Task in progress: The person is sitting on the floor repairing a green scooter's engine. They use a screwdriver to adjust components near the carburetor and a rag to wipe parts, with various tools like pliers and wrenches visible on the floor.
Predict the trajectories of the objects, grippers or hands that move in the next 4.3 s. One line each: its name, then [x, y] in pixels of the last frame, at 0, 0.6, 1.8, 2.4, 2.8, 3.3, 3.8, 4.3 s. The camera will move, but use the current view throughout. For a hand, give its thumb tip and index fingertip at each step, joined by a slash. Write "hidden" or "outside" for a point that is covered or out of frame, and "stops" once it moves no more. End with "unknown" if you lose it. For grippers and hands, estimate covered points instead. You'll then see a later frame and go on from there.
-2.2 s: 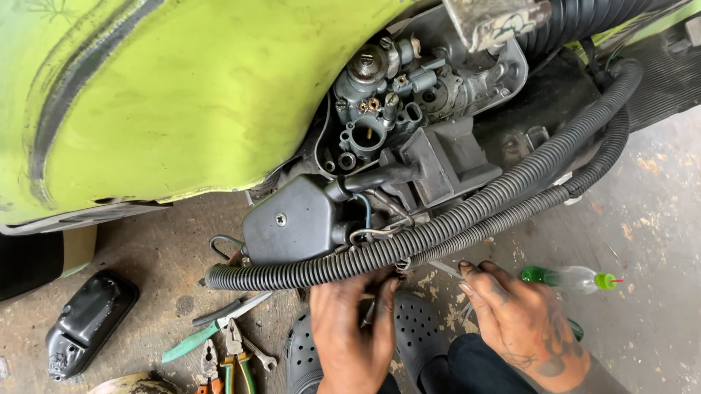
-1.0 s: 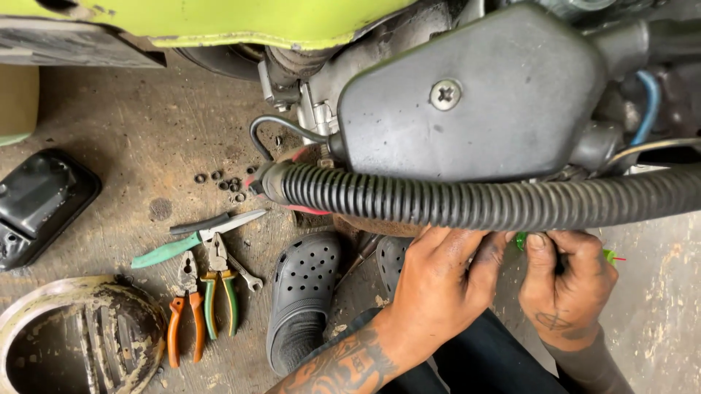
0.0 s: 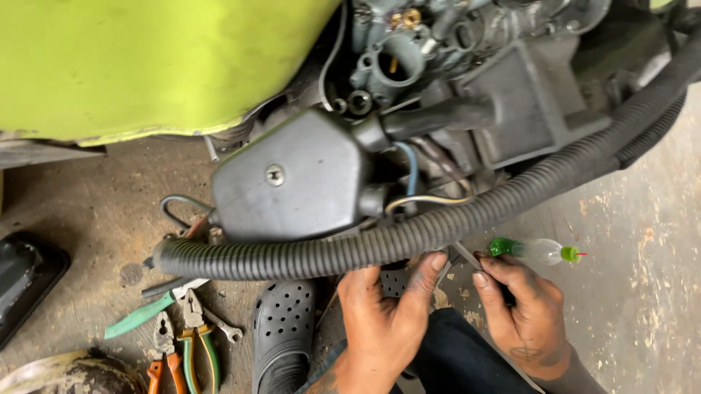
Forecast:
green-handled flathead screwdriver: [491, 279] [488, 279] [474, 257] [485, 261] [484, 260] [486, 261] [501, 268] [476, 265]
brown rag: hidden hidden hidden hidden hidden [291, 269] [288, 270] [280, 278]
left hand: [437, 263]/[418, 248] [428, 267]/[418, 243] [397, 258]/[382, 230] [396, 256]/[384, 235] [397, 260]/[394, 238] [406, 269]/[421, 234] [410, 280]/[419, 235] [397, 281]/[401, 249]
right hand: [480, 279]/[485, 264] [472, 279]/[476, 266] [466, 253]/[473, 250] [464, 244]/[475, 245] [462, 242]/[472, 245] [477, 258]/[485, 253] [492, 271]/[503, 266] [463, 268]/[472, 262]

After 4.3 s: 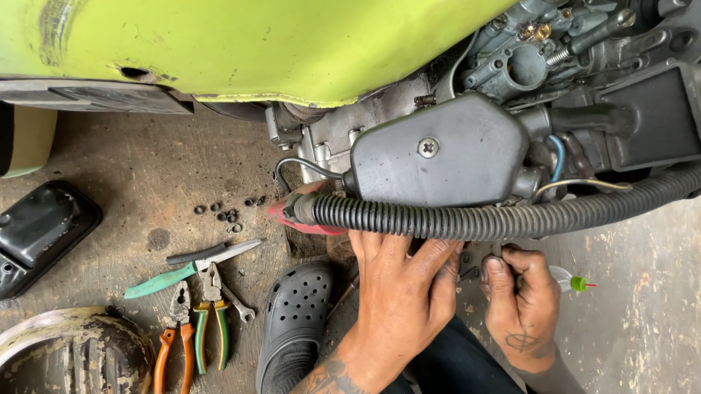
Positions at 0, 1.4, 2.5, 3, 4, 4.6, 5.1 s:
green-handled flathead screwdriver: [504, 265] [507, 260] [534, 268] [542, 261] [521, 288] [547, 278] [557, 264]
brown rag: [342, 250] [444, 245] [340, 249] [348, 246] [378, 256] [427, 246] [415, 244]
left hand: [453, 264]/[464, 234] [428, 249]/[428, 226] [430, 257]/[431, 235] [440, 254]/[431, 226] [474, 272]/[465, 238] [453, 246]/[436, 237] [444, 251]/[418, 204]
right hand: [491, 267]/[500, 262] [495, 260]/[503, 251] [507, 263]/[513, 260] [523, 262]/[526, 261] [505, 296]/[507, 285] [523, 272]/[527, 276] [530, 257]/[538, 262]

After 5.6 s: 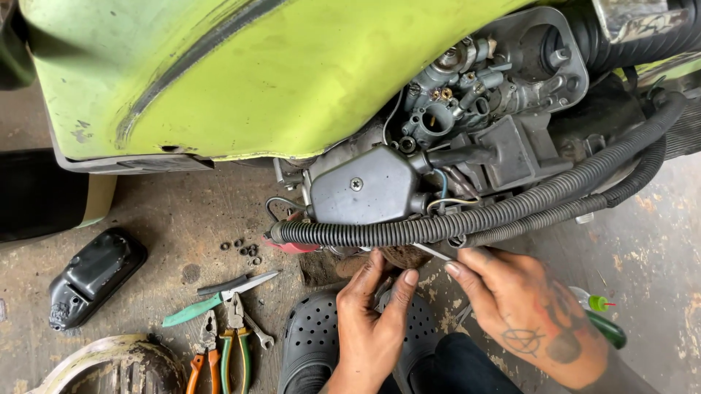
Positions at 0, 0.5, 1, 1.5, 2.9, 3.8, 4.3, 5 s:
green-handled flathead screwdriver: [504, 282] [505, 304] [497, 313] [487, 304] [454, 302] [484, 298] [520, 303] [513, 293]
brown rag: [378, 263] [387, 276] [405, 279] [390, 279] [373, 286] [378, 277] [377, 279] [355, 285]
left hand: [412, 278]/[407, 257] [445, 308]/[447, 287] [441, 305]/[429, 291] [409, 269]/[400, 266] [364, 276]/[367, 259] [399, 281]/[399, 265] [402, 278]/[389, 257] [414, 291]/[388, 254]
right hand: [457, 274]/[457, 272] [491, 313]/[495, 306] [490, 318]/[491, 318] [476, 309]/[477, 306] [411, 292]/[410, 280] [477, 308]/[477, 303] [484, 288]/[483, 277] [486, 289]/[487, 279]

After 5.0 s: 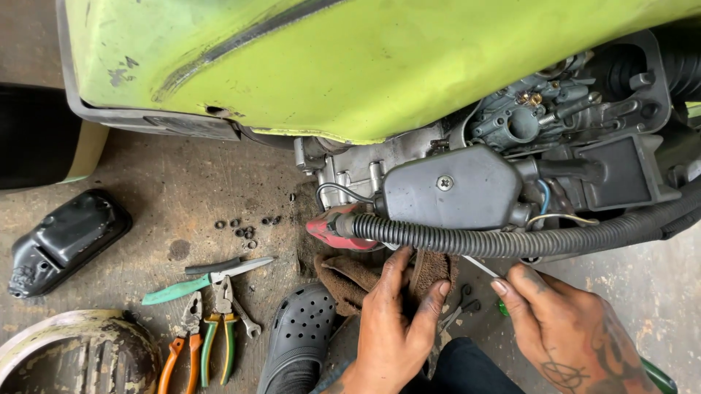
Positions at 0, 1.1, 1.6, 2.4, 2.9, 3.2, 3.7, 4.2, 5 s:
green-handled flathead screwdriver: [537, 301] [520, 301] [510, 301] [513, 321] [504, 307] [528, 311] [544, 307] [516, 297] [481, 302]
brown rag: [378, 279] [367, 286] [366, 280] [387, 286] [400, 304] [429, 307] [405, 297] [412, 320] [392, 306]
left hand: [443, 291]/[415, 250] [435, 303]/[410, 253] [442, 297]/[407, 256] [474, 327]/[474, 313] [496, 322]/[487, 319] [464, 335]/[462, 329] [427, 353]/[394, 344] [407, 360]/[407, 354] [430, 372]/[431, 358]
right hand: [508, 294]/[510, 284] [501, 299]/[505, 293] [481, 294]/[480, 276] [508, 329]/[509, 328] [490, 311]/[485, 308] [523, 307]/[516, 293] [545, 299]/[538, 292] [519, 286]/[517, 282] [467, 299]/[459, 288]

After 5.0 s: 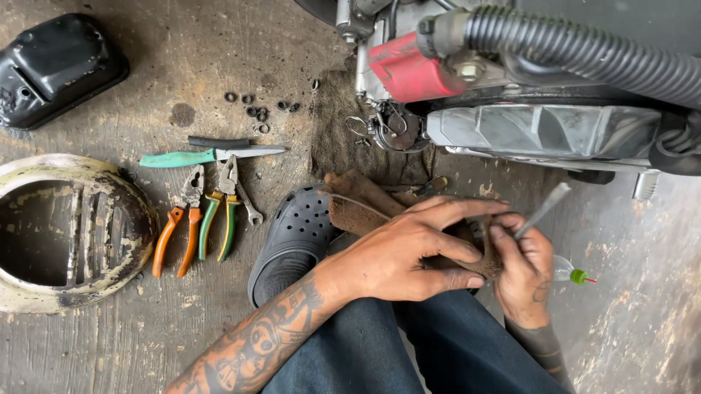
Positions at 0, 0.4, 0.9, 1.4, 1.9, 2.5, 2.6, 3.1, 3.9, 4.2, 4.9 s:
green-handled flathead screwdriver: [513, 239] [515, 246] [498, 250] [506, 243] [540, 225] [565, 209] [562, 204] [526, 177] [570, 203] [578, 210] [513, 179]
brown rag: [422, 224] [407, 201] [412, 174] [427, 180] [452, 169] [441, 174] [434, 173] [413, 173] [391, 185] [396, 187] [399, 185]
left hand: [473, 288]/[473, 275] [474, 226]/[488, 206] [467, 213]/[483, 189] [483, 205]/[488, 179] [480, 177]/[473, 156] [470, 157]/[463, 153] [467, 158]/[463, 152] [452, 150]/[466, 150] [487, 169]/[474, 166] [488, 170]/[481, 168] [442, 150]/[471, 150]
right hand: [497, 234]/[491, 221] [505, 247]/[493, 222] [497, 257]/[496, 248] [500, 251]/[501, 238] [529, 224]/[538, 205] [580, 222]/[574, 202] [585, 226]/[572, 207] [547, 207]/[545, 196] [583, 213]/[575, 224] [590, 219]/[586, 236] [522, 211]/[518, 191]

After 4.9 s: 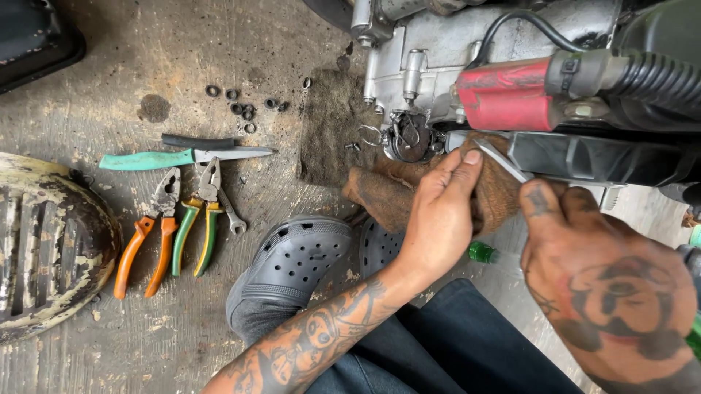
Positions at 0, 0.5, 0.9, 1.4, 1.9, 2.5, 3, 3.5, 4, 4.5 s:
green-handled flathead screwdriver: [542, 192] [562, 209] [582, 221] [577, 239] [550, 256] [564, 269] [564, 281] stops
brown rag: [422, 195] [421, 195] [415, 196] [415, 192] [437, 191] [494, 223] [479, 228] stops
left hand: [474, 159]/[502, 160] [499, 167]/[505, 191] [516, 185]/[511, 192] [498, 174]/[495, 189] [510, 218]/[498, 226] [556, 201]/[558, 171] [545, 153]/[541, 143] [551, 147]/[545, 152] [552, 149]/[549, 157] [569, 161]/[567, 160]
right hand: [551, 224]/[548, 204] [573, 227]/[570, 215] [589, 223]/[594, 240] [554, 222]/[562, 225] [541, 259]/[541, 247] [542, 263]/[534, 241] [541, 276]/[531, 256] stops

